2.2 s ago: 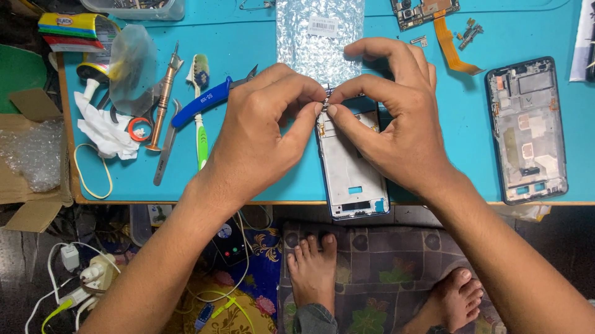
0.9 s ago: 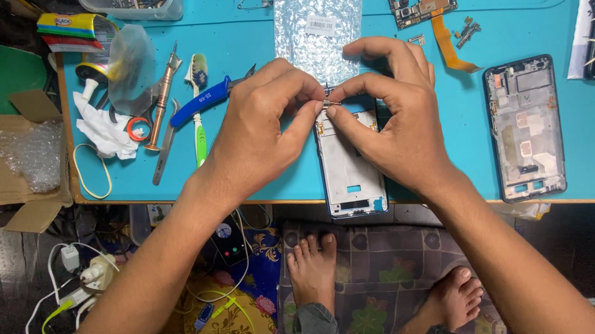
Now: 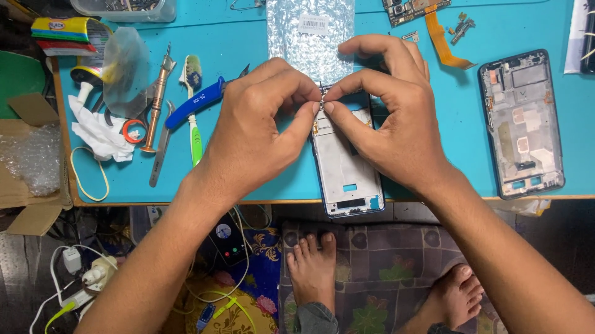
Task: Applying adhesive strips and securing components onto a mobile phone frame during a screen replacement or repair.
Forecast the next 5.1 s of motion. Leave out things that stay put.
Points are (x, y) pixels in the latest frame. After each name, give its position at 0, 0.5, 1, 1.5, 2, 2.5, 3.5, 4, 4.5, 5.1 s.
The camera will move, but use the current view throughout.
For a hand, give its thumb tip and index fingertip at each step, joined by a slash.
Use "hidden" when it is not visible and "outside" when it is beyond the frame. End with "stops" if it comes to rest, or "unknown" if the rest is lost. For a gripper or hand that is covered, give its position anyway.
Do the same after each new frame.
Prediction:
left hand: (313, 103)/(315, 106) (313, 101)/(317, 103) (315, 98)/(315, 102) (320, 98)/(322, 96) (320, 100)/(321, 100) (317, 99)/(316, 101) (321, 105)/(320, 97) (323, 103)/(320, 98) (320, 103)/(319, 97) (316, 102)/(317, 103)

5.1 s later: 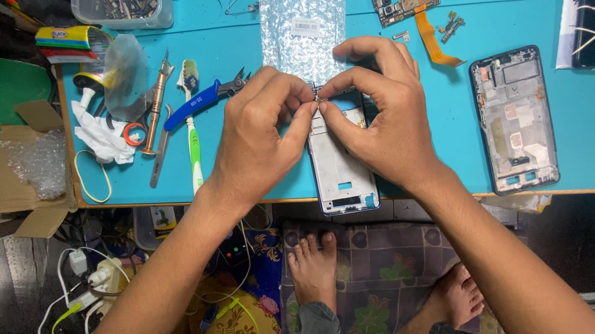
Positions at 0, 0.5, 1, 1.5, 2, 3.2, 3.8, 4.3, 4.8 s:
tiny metal phone component: (317, 100) (314, 99) (318, 100) (318, 99) (317, 98) hidden (297, 103) (311, 114) (308, 113)
left hand: (308, 102)/(308, 103) (301, 101)/(306, 98) (308, 107)/(310, 104) (307, 105)/(306, 107) (304, 99)/(304, 103) (287, 110)/(284, 114) (296, 109)/(291, 102) (308, 114)/(301, 86) (307, 113)/(299, 89)
right hand: (323, 101)/(324, 98) (325, 101)/(325, 96) (327, 96)/(324, 95) (327, 98)/(325, 99) (327, 96)/(324, 98) (328, 95)/(327, 92) (322, 100)/(321, 97) (316, 111)/(314, 112) (316, 112)/(316, 111)

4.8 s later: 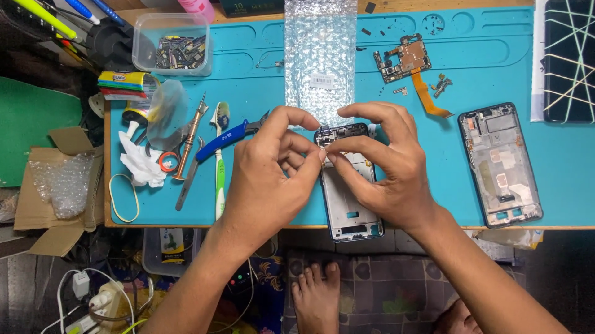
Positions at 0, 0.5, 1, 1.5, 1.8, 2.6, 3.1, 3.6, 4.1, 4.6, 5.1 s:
left hand: (323, 151)/(318, 132) (319, 147)/(322, 144) (330, 150)/(329, 157) (327, 149)/(328, 155) (329, 150)/(327, 154) (325, 149)/(327, 148) (321, 145)/(325, 142) (323, 148)/(326, 142) (322, 149)/(326, 144) (326, 149)/(329, 150) (326, 149)/(328, 155)
right hand: (330, 150)/(330, 149) (341, 144)/(338, 148) (338, 146)/(338, 145) stops

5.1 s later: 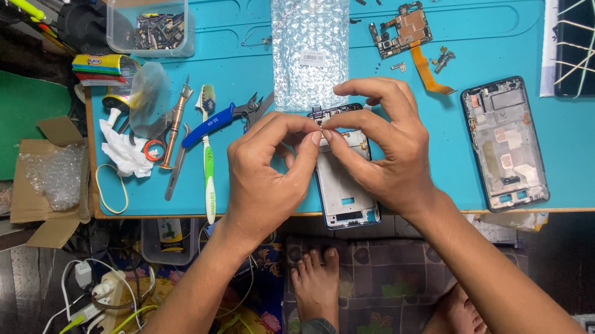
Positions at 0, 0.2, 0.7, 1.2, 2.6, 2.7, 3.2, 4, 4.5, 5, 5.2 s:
left hand: (316, 132)/(317, 139) (314, 131)/(317, 139) (312, 133)/(317, 139) (311, 135)/(316, 141) (320, 125)/(325, 130) (322, 124)/(326, 128) (308, 127)/(313, 126) (319, 129)/(321, 137) (309, 122)/(313, 129) (313, 123)/(315, 119) (314, 124)/(316, 120)
right hand: (326, 125)/(326, 125) (327, 126)/(327, 126) (325, 127)/(323, 128) (324, 127)/(323, 129) (330, 122)/(328, 118) (331, 120)/(330, 119) (332, 120)/(329, 119) (332, 122)/(331, 120) (334, 121)/(330, 113) (328, 122)/(327, 118) (325, 122)/(326, 119)

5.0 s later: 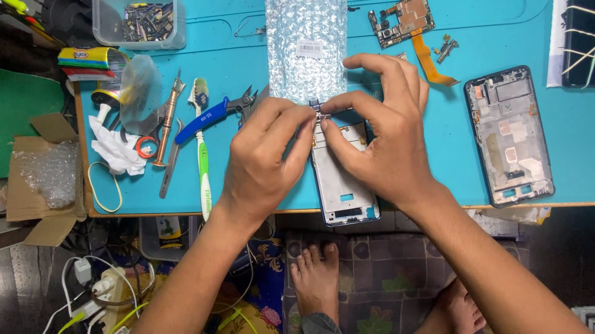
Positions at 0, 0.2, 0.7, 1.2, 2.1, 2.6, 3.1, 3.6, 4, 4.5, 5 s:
left hand: (310, 118)/(312, 113) (311, 119)/(314, 114) (313, 116)/(314, 113) (312, 116)/(313, 117) (310, 122)/(313, 120) (315, 115)/(315, 115) (305, 116)/(306, 117) (309, 115)/(308, 117) (313, 116)/(313, 118) (310, 113)/(307, 123) (313, 113)/(306, 125)

